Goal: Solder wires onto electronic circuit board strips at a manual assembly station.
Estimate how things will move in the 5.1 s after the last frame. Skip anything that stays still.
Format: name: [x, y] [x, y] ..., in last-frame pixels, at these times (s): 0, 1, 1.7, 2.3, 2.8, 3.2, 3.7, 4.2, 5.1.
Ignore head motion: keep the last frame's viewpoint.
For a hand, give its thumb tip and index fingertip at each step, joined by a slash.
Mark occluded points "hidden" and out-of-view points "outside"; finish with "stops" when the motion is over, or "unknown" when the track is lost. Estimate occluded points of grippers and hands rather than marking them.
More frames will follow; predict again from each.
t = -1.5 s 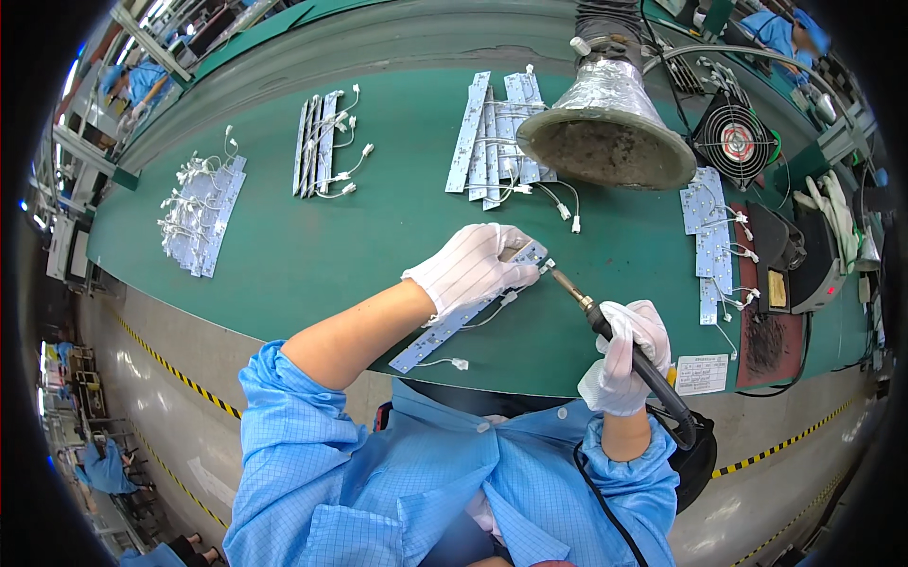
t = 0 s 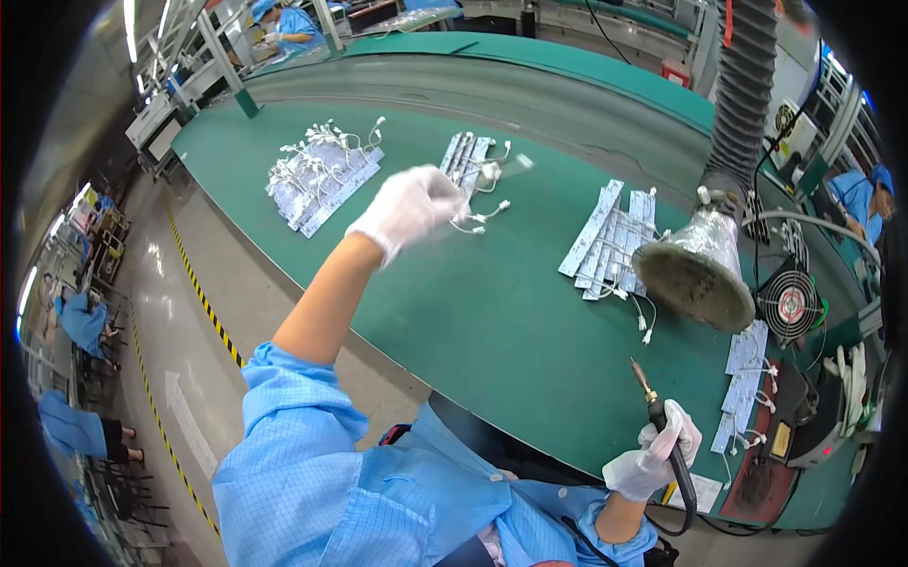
soldering iron with black handle: [663, 425] [663, 427] [699, 421] [658, 422] [638, 432] [637, 432] [637, 435] [641, 438] [645, 440]
circuit board strip with white wires: hidden [582, 209] [598, 358] [600, 363] [597, 365] stops
left hand: [455, 211]/[449, 203] [585, 221]/[568, 211] [589, 381]/[591, 366] [594, 381]/[598, 358] [591, 378]/[593, 356] [590, 378]/[594, 355] [589, 377]/[594, 353] [587, 385]/[597, 353] [583, 398]/[585, 361]
right hand: [669, 418]/[666, 407] [659, 411]/[675, 401] [704, 416]/[710, 397] [652, 418]/[661, 405] [640, 428]/[641, 414] [633, 429]/[641, 415] [635, 426]/[641, 412] [641, 429]/[647, 417] [643, 432]/[646, 421]

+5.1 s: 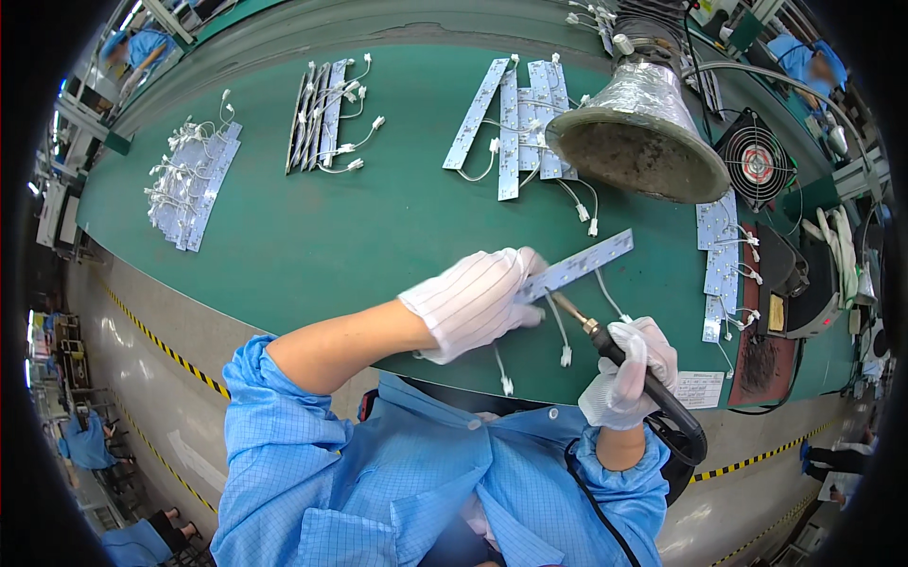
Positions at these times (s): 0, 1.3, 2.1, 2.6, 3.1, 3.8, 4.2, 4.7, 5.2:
soldering iron with black handle: [623, 360] [623, 359] [628, 360] [626, 360] [644, 354] [636, 357] stops
circuit board strip with white wires: [536, 286] [528, 293] [527, 288] [528, 288] [492, 329] stops
left hand: [535, 324]/[525, 276] [548, 296]/[537, 281] [550, 292]/[531, 281] [549, 292]/[531, 280] [540, 319]/[512, 261] [557, 302]/[561, 279] [558, 303]/[558, 278] [556, 294]/[551, 277] [555, 296]/[552, 279]
right hand: [618, 351]/[618, 338] [620, 353]/[625, 336] [629, 351]/[630, 335] [628, 350]/[630, 334] [631, 341]/[644, 331] [624, 340]/[644, 333] [611, 349]/[643, 335] [636, 348]/[651, 339] [631, 345]/[641, 335]

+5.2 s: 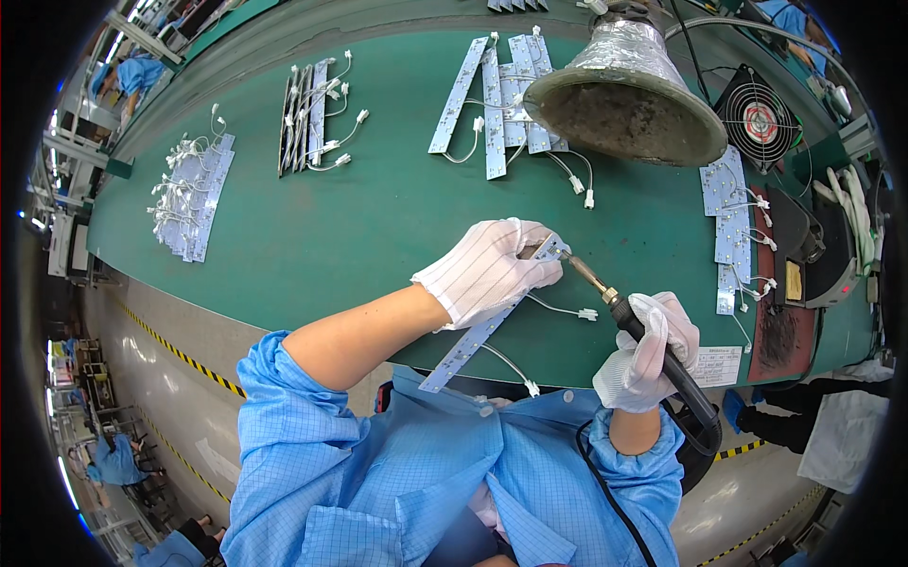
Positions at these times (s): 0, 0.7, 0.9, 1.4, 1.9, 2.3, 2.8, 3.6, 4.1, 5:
soldering iron with black handle: [645, 337] [654, 336] [660, 328] [659, 311] [663, 314] [676, 351] [677, 329] [690, 353] [682, 338] [685, 333]
circuit board strip with white wires: [495, 313] [494, 310] [478, 301] [280, 147] hidden hidden hidden hidden hidden hidden
stack of wired circuit board strips: [304, 118] [304, 118] [304, 118] [304, 118] [304, 118] [302, 97] [312, 25] [334, 10] [309, 23] [309, 23]
bunch of wired circuit board strips: [516, 4] [516, 4] [516, 4] [516, 4] [516, 4] [516, 4] [516, 4] [516, 4] outside [243, 76]
left hand: [554, 273]/[552, 256] [554, 274]/[541, 237] [512, 286]/[489, 224] [291, 155]/[285, 147] [324, 129]/[294, 115] [326, 132]/[310, 111] [319, 60]/[303, 44] [341, 26]/[327, 14] [478, 3]/outside [301, 158]/[270, 114]
right hand: [638, 321]/[647, 310] [641, 315]/[657, 307] [651, 308]/[668, 299] [652, 299]/[660, 280] [667, 303]/[666, 284] [681, 349]/[679, 330] [681, 339]/[684, 326] [676, 369]/[667, 369] [676, 347]/[682, 339] [655, 339]/[663, 336]

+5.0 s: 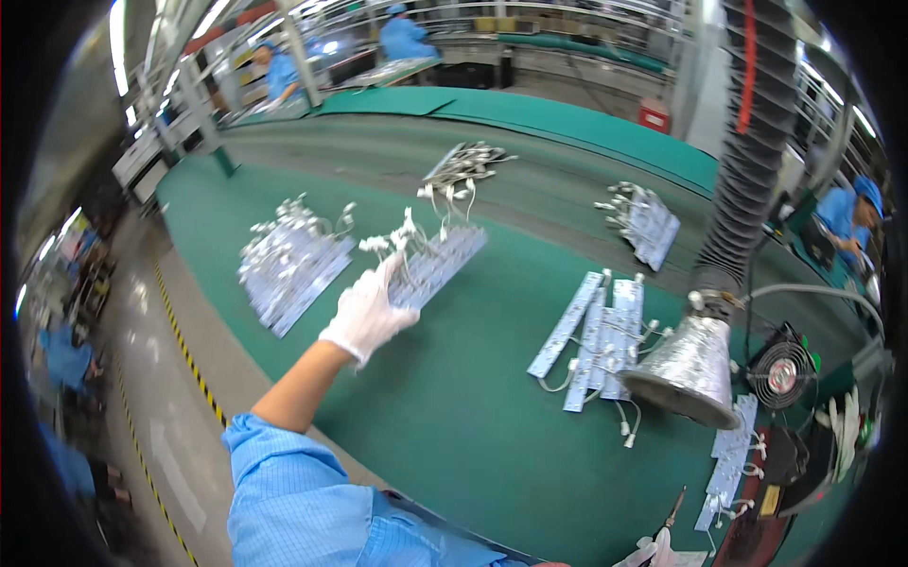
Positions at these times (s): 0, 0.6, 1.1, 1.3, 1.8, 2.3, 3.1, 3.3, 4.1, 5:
soldering iron with black handle: [664, 536] [662, 529] [662, 530] [657, 537] [648, 552] [641, 542] [637, 553] [642, 542] [649, 541] [650, 541]
bunch of wired circuit board strips: [427, 266] [309, 307] [307, 294] hidden hidden hidden hidden hidden hidden hidden
bunch of wired circuit board strips: [650, 225] [650, 225] [650, 225] [650, 225] [619, 218] [596, 196] [418, 341] [413, 348] [398, 368] [406, 361]
left hand: [410, 314]/[396, 255] [308, 336]/[286, 303] [341, 296]/[340, 270] [376, 289]/[369, 258] [619, 246]/[579, 215] [587, 213]/[595, 193] [376, 371]/[382, 320] [372, 377]/[372, 331] [399, 403]/[367, 377] [398, 393]/[360, 372]
right hand: [638, 537]/[645, 536] [653, 538]/[664, 530] [644, 545]/[652, 535] [627, 525]/[614, 533] [641, 540]/[649, 529] [625, 535]/[639, 526] [630, 538]/[651, 533] [635, 534]/[642, 525] [645, 530]/[657, 509] [644, 530]/[655, 511]

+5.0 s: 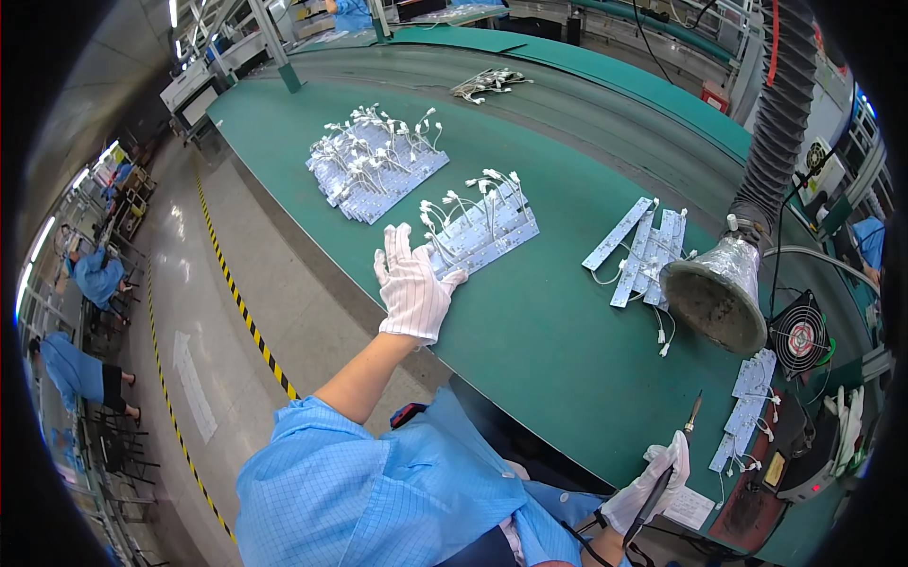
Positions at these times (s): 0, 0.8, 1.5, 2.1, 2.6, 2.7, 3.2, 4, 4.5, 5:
soldering iron with black handle: [671, 468] [670, 456] [669, 460] [665, 461] [665, 459] [665, 461] [661, 458] [679, 459] [648, 424] [650, 450]
bunch of wired circuit board strips: [481, 231] [488, 223] [499, 211] [500, 200] [600, 220] [603, 224] [599, 229] stops
circuit board strip with white wires: hidden hidden hidden hidden hidden hidden [580, 212] [614, 364] [612, 355] [621, 370]
left hand: [460, 275]/[427, 250] [466, 260]/[436, 226] [466, 192]/[456, 175] [545, 246]/[538, 218] [587, 284]/[620, 259] [571, 272]/[613, 248] [570, 241]/[553, 230] [591, 365]/[607, 355] [599, 367]/[605, 356] [617, 377]/[620, 362]
right hand: [668, 452]/[679, 436] [662, 451]/[674, 437] [663, 451]/[676, 435] [658, 452]/[675, 438] [658, 451]/[671, 438] [657, 452]/[671, 440] [651, 447]/[669, 435] [671, 442]/[693, 435] [643, 407]/[646, 396] [652, 448]/[654, 433]

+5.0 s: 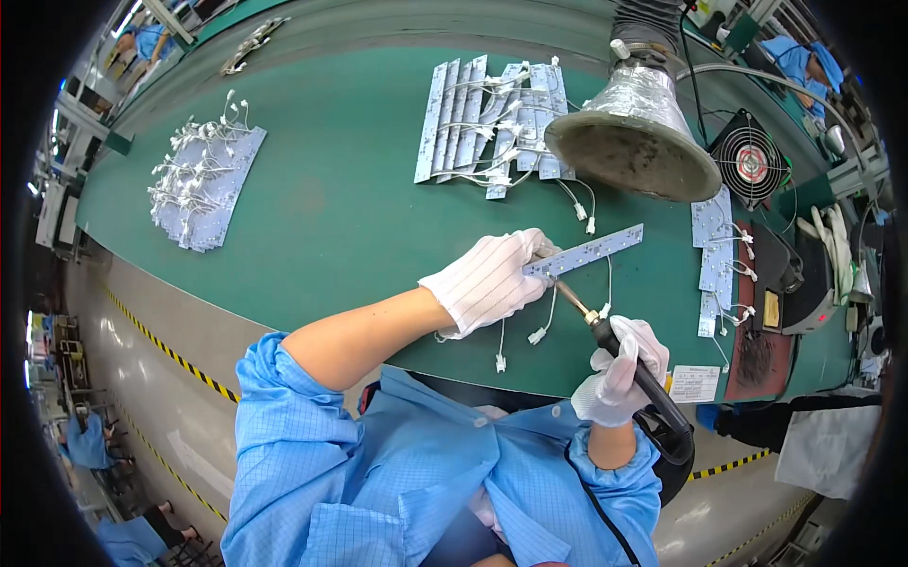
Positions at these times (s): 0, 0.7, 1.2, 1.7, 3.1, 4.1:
circuit board strip with white wires: [546, 268] [548, 266] [546, 263] [545, 264] [518, 282] [515, 282]
right hand: [621, 352]/[617, 331] [607, 344]/[614, 317] [619, 349]/[617, 324] [606, 347]/[616, 322] stops

